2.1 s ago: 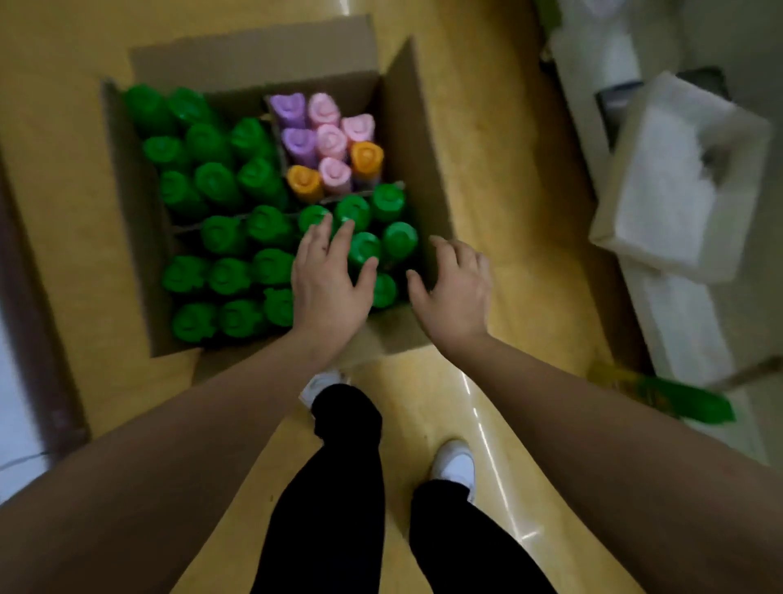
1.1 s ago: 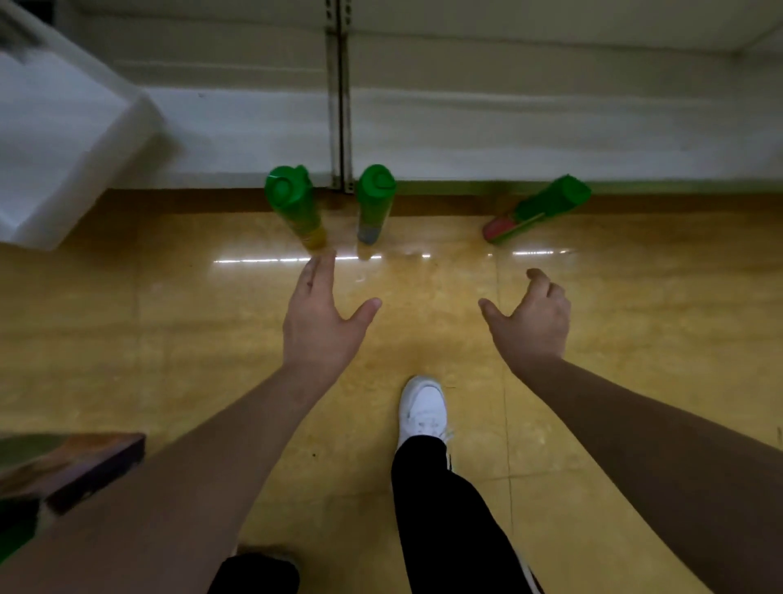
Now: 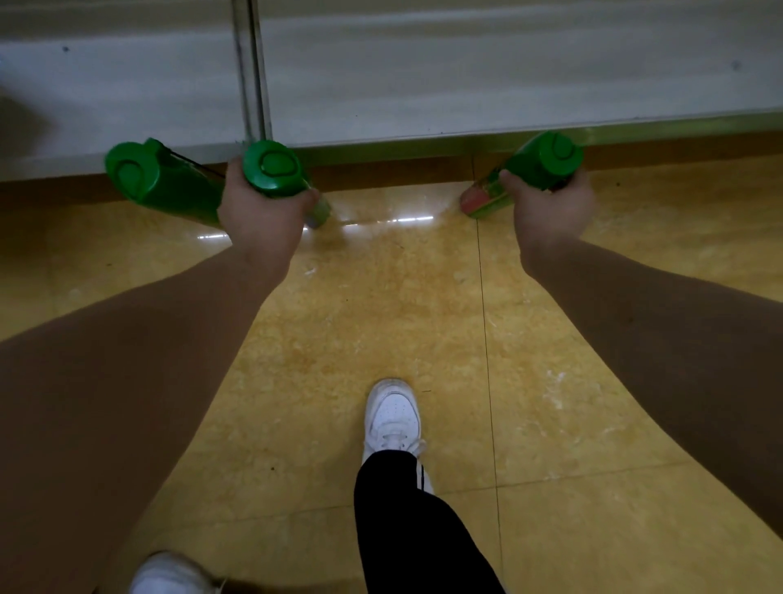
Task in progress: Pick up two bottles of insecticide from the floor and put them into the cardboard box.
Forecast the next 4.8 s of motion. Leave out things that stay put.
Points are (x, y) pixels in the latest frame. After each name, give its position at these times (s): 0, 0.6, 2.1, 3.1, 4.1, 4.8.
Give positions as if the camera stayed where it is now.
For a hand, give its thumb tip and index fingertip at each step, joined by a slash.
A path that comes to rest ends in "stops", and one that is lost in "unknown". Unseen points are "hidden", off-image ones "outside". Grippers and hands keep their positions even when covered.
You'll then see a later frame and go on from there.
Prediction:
green spray can with blue label: (286, 181) (228, 278) hidden outside outside outside
green spray can with red label: (524, 174) (390, 251) outside outside hidden outside
left hand: (317, 196)/(263, 158) (244, 288)/(195, 254) unknown
right hand: (503, 173)/(546, 160) (352, 271)/(398, 230) unknown

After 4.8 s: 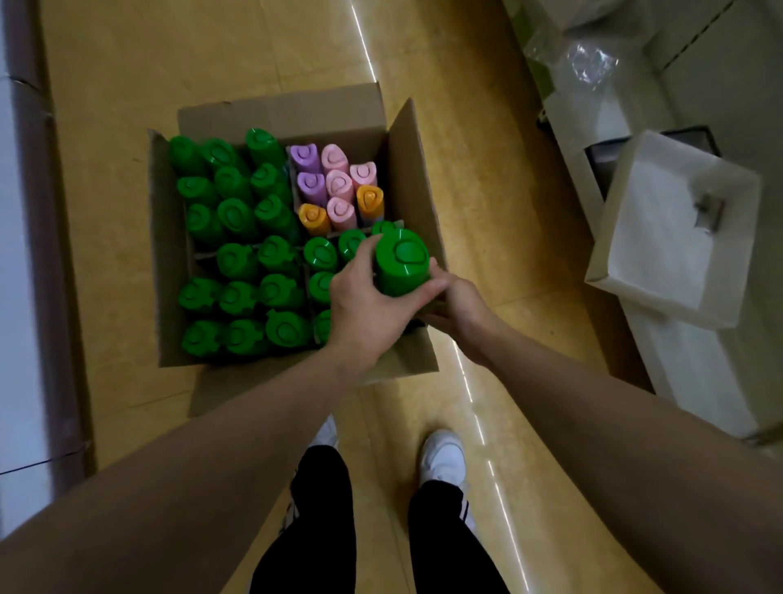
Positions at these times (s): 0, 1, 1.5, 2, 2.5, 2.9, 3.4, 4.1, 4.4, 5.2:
green spray can with blue label: (400, 269) (417, 311) (409, 312) (409, 312) (409, 312) (409, 312) (409, 312) hidden hidden hidden
green spray can with yellow label: (655, 445) (655, 445) (655, 445) (640, 431) (583, 405) (555, 281) (301, 142) (143, 170) (168, 197) (218, 264)
left hand: (443, 277)/(394, 241) (451, 304)/(443, 283) (624, 400)/(618, 357) (645, 448)/(646, 394) (603, 449)/(614, 385) (612, 341)/(599, 322) (278, 238)/(220, 160) (84, 223)/(64, 165) (134, 231)/(94, 193) (176, 276)/(157, 233)
right hand: (427, 260)/(411, 274) (532, 313)/(510, 331) (700, 460)/(756, 501) (664, 445)/(710, 432) (635, 437)/(660, 407) (598, 340)/(664, 255) (163, 213)/(145, 79) outside outside/(57, 154) (123, 227)/(154, 223)

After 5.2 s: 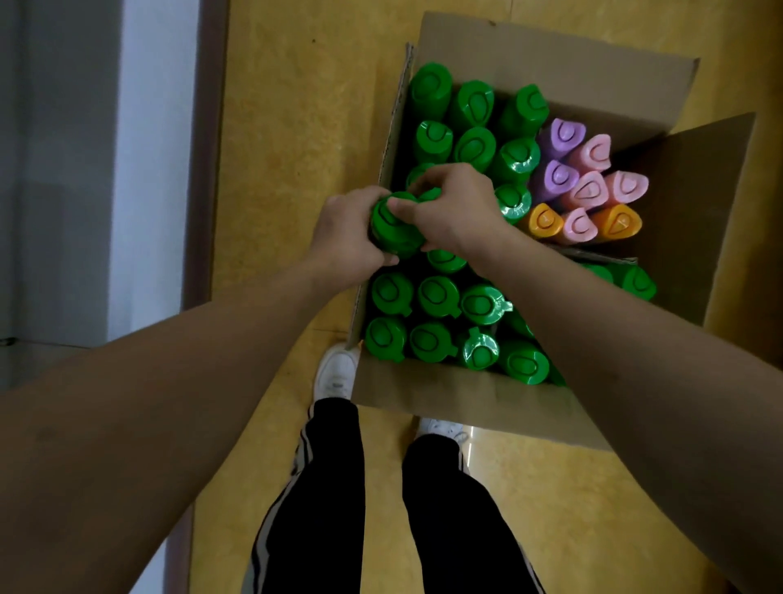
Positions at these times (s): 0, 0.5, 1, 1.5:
green spray can with yellow label: (396, 225) (394, 241) stops
right hand: (383, 197)/(408, 197) (386, 226)/(404, 212) (391, 248)/(402, 213) (396, 249)/(410, 222)

